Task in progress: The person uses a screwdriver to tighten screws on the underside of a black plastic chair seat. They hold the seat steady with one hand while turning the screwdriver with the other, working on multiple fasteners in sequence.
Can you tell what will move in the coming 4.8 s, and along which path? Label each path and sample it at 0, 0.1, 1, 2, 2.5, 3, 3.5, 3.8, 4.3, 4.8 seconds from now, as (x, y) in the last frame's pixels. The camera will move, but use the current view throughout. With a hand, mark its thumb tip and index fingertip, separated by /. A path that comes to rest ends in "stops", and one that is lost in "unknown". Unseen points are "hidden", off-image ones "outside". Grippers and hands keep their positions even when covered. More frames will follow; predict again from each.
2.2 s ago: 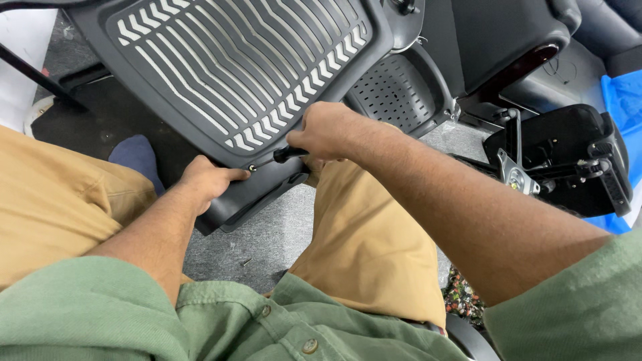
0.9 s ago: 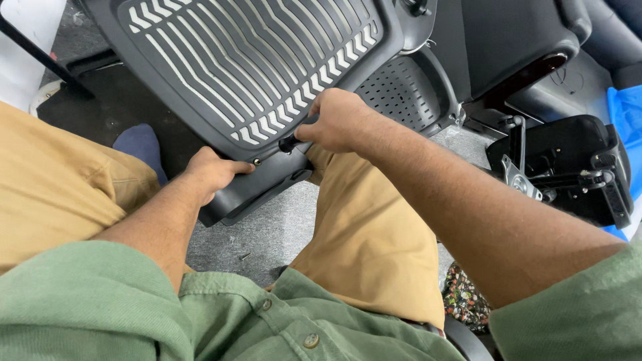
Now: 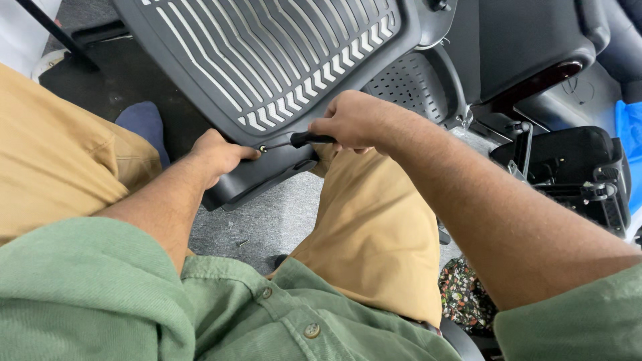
black-handled screwdriver: (300, 139) (298, 137) (300, 140) (302, 145) (301, 137) (302, 139) (312, 148) (294, 149) (273, 147) (266, 135)
black slotted plastic chair seat: (266, 65) (265, 65) (267, 64) (266, 64) (267, 65) (268, 64) (271, 64) (273, 61) (282, 58) (287, 54)
right hand: (312, 130)/(331, 139) (311, 136)/(330, 130) (309, 129)/(337, 148) (318, 149)/(332, 153) (323, 134)/(337, 130) (319, 139)/(334, 135) (326, 168)/(325, 164) (298, 147)/(305, 166) (283, 166)/(292, 159) (277, 151)/(276, 134)

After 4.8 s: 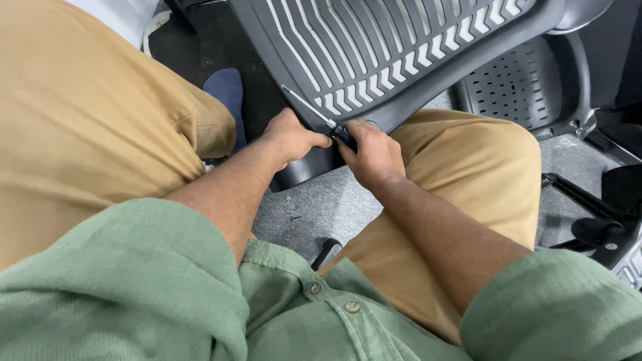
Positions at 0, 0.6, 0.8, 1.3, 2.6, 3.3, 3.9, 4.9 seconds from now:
black-handled screwdriver: (333, 126) (332, 124) (329, 127) (332, 120) (373, 147) (364, 131) (362, 139) (361, 137)
black slotted plastic chair seat: (369, 43) (369, 44) (366, 44) (368, 41) (360, 52) (361, 54) (353, 57) (351, 57)
right hand: (341, 144)/(343, 127) (338, 144)/(343, 134) (340, 147)/(341, 134) (336, 141)/(340, 132) (389, 160)/(390, 146) (375, 110)/(405, 137) (381, 157)/(376, 124) (374, 121)/(393, 122)

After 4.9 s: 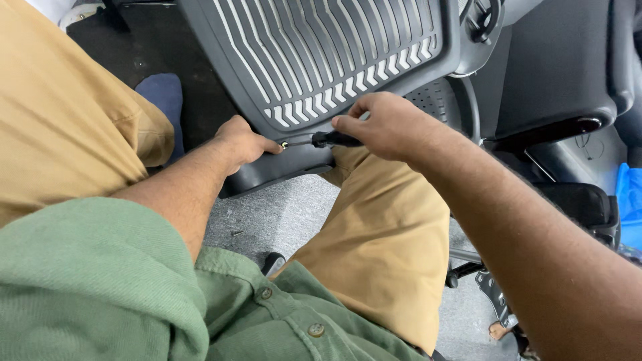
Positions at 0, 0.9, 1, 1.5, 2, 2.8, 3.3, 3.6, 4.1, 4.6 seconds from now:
right hand: (334, 124)/(352, 127) (348, 126)/(357, 119) (348, 135)/(369, 115) (338, 130)/(358, 132) (344, 120)/(361, 135) (351, 127)/(368, 132) (345, 130)/(357, 117) (354, 128)/(355, 117) (351, 119)/(366, 150) (353, 129)/(362, 125)

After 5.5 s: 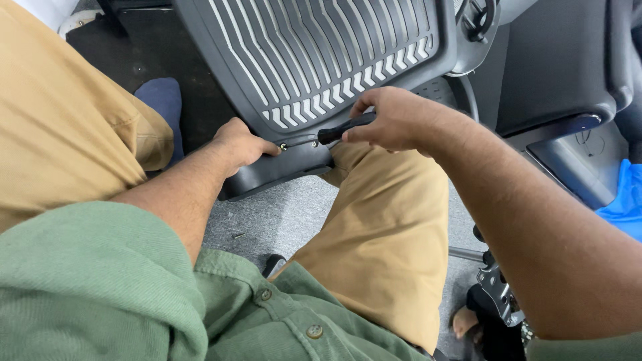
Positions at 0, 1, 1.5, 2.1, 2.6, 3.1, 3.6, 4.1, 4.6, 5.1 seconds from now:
black-handled screwdriver: (327, 135) (327, 133) (326, 137) (325, 142) (327, 143) (328, 115) (301, 124) (295, 131) stops
black slotted plastic chair seat: (308, 62) (309, 63) (310, 62) (310, 61) (309, 61) (315, 58) (319, 49) (318, 50) (321, 44) (320, 56)
left hand: (279, 155)/(262, 141) (280, 155)/(259, 141) (279, 155)/(259, 142) (280, 154)/(263, 142) (280, 153)/(265, 139) (283, 148)/(259, 130) (287, 141)/(257, 122) (282, 155)/(253, 133) (287, 155)/(255, 132) (284, 156)/(269, 142)
right hand: (350, 138)/(360, 126) (344, 133)/(347, 117) (346, 121)/(357, 123) (347, 131)/(363, 148) (347, 149)/(339, 123) (319, 142)/(325, 138) (294, 141)/(301, 138) (290, 146)/(298, 141) (295, 149)/(298, 139) (294, 150)/(299, 142)

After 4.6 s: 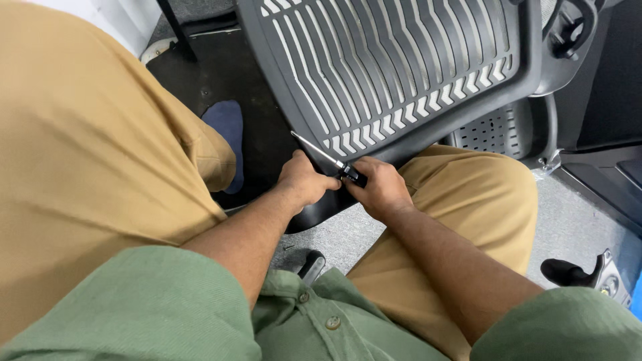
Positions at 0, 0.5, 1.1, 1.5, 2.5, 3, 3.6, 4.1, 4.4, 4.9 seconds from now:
black-handled screwdriver: (341, 167) (344, 167) (378, 172) (391, 202) (402, 186) (396, 186) stops
black slotted plastic chair seat: (376, 82) (375, 94) (361, 113) (357, 114) (354, 112) (354, 110) stops
left hand: (338, 187)/(307, 163) (336, 188)/(320, 172) (331, 182)/(321, 165) (330, 176)/(309, 159) (331, 182)/(309, 167) stops
right hand: (347, 183)/(350, 172) (346, 183)/(351, 175) (383, 191)/(389, 194) (403, 218)/(407, 211) (411, 199)/(418, 182) (403, 201)/(415, 189) (405, 197)/(417, 185) (407, 197)/(418, 186) (409, 196)/(418, 187) (410, 178)/(421, 192)

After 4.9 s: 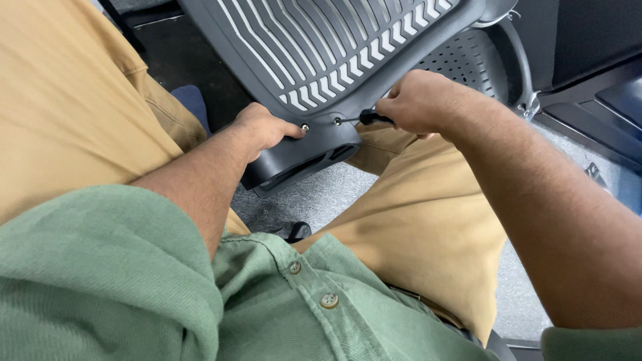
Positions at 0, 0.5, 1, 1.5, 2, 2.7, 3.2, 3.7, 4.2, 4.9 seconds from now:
black-handled screwdriver: (368, 116) (364, 111) (372, 115) (368, 119) (368, 119) (380, 159) (371, 188) (378, 239) (326, 271) (191, 359)
black slotted plastic chair seat: (316, 48) (319, 43) (315, 45) (312, 46) (311, 43) (309, 43) (306, 37) (302, 36) (299, 30) (306, 36)
left hand: (303, 136)/(285, 128) (302, 136)/(278, 128) (303, 136)/(286, 129) (302, 133)/(285, 123) (299, 133)/(286, 128) (298, 134)/(279, 129) (301, 133)/(283, 130) (301, 134)/(268, 117) (296, 132)/(270, 120) (298, 142)/(280, 120)
right hand: (380, 108)/(395, 124) (376, 114)/(380, 103) (383, 114)/(403, 115) (380, 133)/(386, 126) (376, 124)/(387, 112) (412, 182)/(403, 186) (395, 227)/(383, 213) (409, 278)/(395, 265) (364, 296)/(337, 256) (267, 335)/(219, 309)

